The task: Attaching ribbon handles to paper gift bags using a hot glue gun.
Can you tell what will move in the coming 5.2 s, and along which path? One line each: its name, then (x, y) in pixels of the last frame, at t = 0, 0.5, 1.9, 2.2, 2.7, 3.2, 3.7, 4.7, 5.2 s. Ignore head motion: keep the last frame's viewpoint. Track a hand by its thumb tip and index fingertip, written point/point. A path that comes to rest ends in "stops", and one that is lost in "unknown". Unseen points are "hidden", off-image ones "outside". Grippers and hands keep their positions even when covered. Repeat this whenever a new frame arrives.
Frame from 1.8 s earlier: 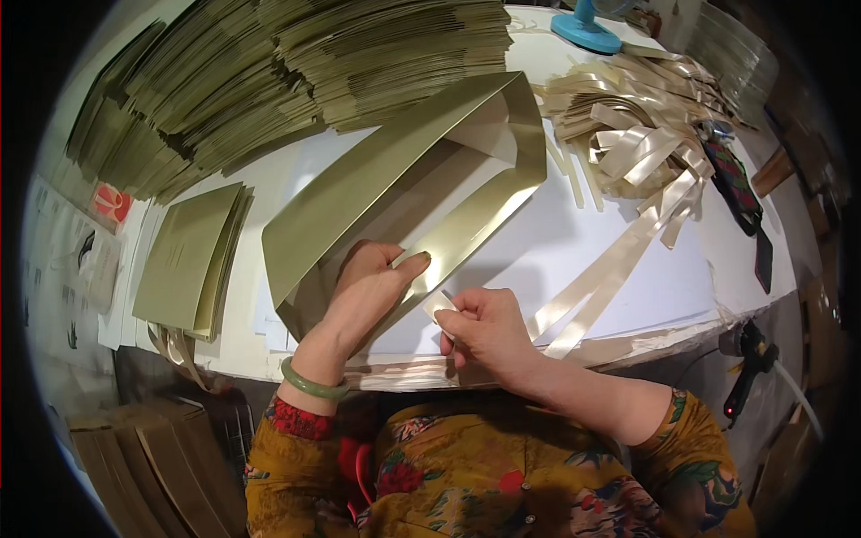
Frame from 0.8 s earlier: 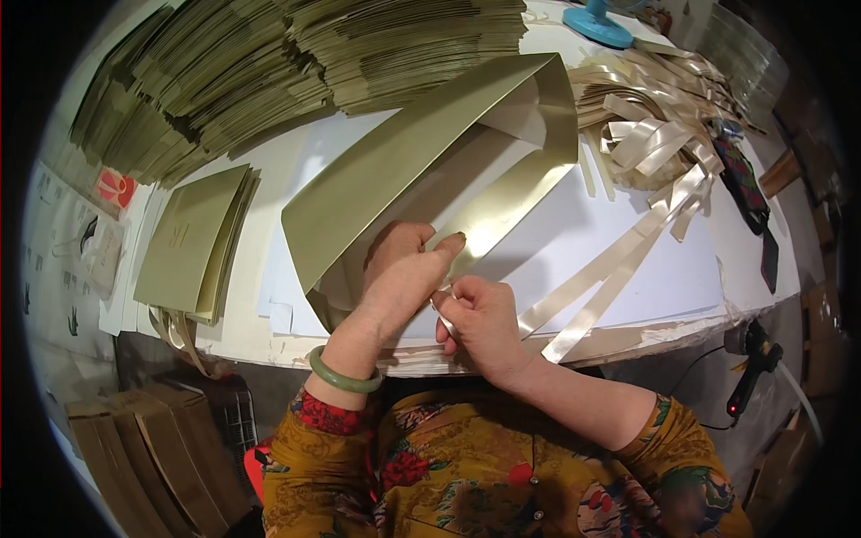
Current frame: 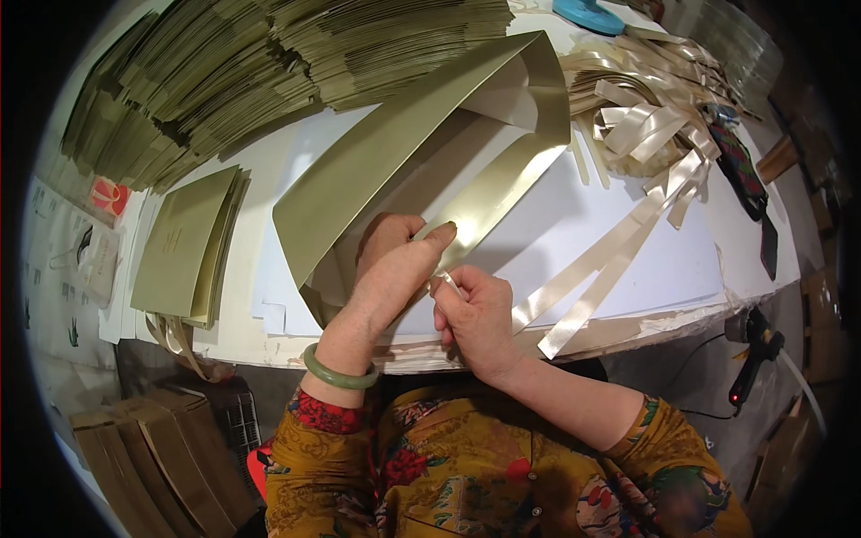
open gold paper gift bag: (421, 171) (423, 165) (427, 170) (425, 168) (431, 164) (415, 186) (416, 182) (419, 189) (430, 192)
cream satin ribbon strip: (530, 308) (531, 308) (531, 305) (534, 302) (529, 304) (540, 305) (537, 253) (531, 364) (535, 389)
left hand: (440, 225)/(426, 246) (442, 226)/(427, 242) (449, 248)/(439, 262) (452, 254)/(440, 264) (463, 249)/(438, 263) (447, 267)/(409, 263) (456, 251)/(429, 269) (456, 248)/(425, 285) (450, 252)/(412, 282)
right hand: (435, 280)/(435, 304) (435, 277)/(437, 304) (426, 285)/(426, 302) (418, 285)/(421, 305) (416, 288)/(420, 312) (423, 309)/(429, 316) (595, 239)/(597, 236) (642, 435)/(642, 438) (675, 444)/(674, 445)

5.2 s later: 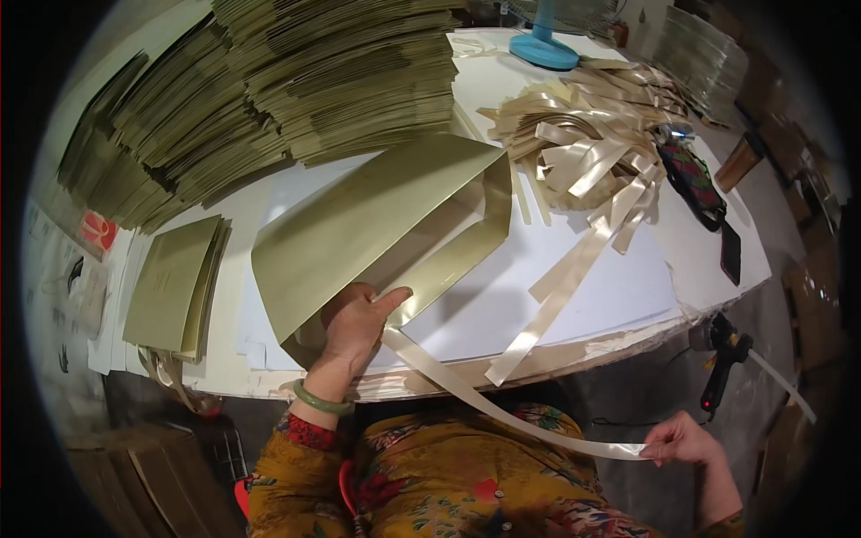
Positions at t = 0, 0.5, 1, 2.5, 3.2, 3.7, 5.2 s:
open gold paper gift bag: (383, 242) (367, 249) (365, 251) (377, 243) (381, 246) (369, 247) (405, 245)
cream satin ribbon strip: (498, 414) (554, 365) (526, 405) (481, 418) (488, 417) (484, 418) (476, 419)
left hand: (403, 294)/(371, 322) (394, 305)/(364, 318) (436, 300)/(405, 265) (436, 274)/(437, 261) (437, 273)/(436, 273) (438, 282)/(424, 275) (429, 347)/(395, 303)
right hand: (644, 453)/(644, 454) (744, 356)/(750, 363) (620, 282)/(615, 288) (441, 292)/(433, 298) (442, 294)/(441, 304) (469, 283)/(454, 246) (519, 329)/(498, 307)

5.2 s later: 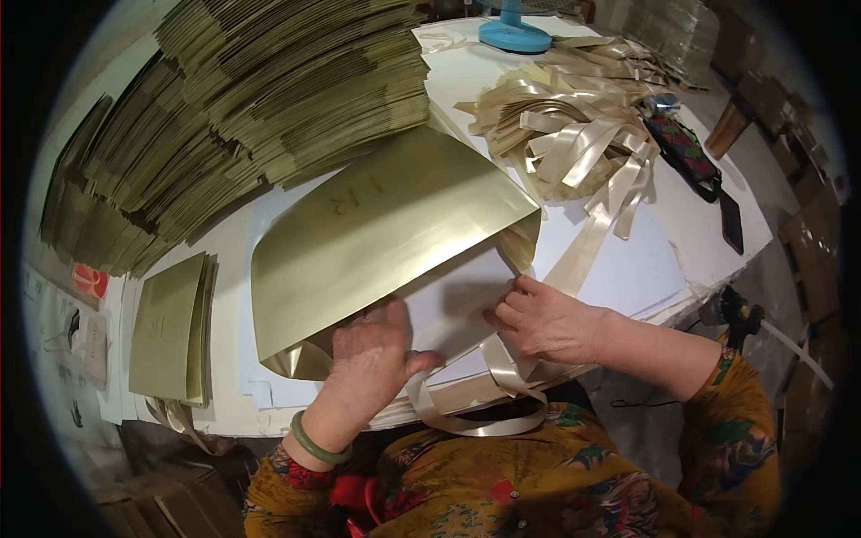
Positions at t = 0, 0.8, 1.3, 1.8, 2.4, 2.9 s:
black hot glue gun: (740, 320) (740, 320) (740, 320) (742, 323) (706, 337) (568, 359)
left hand: (436, 366)/(395, 324) (475, 323)/(476, 321) (471, 336)/(478, 325) (465, 323)/(470, 321) (459, 309)/(463, 308) (459, 314)/(463, 307)
right hand: (528, 335)/(504, 314) (527, 337)/(506, 315) (747, 353)/(750, 352) (721, 360)/(732, 351) (669, 404)/(665, 344) (574, 420)/(557, 377)

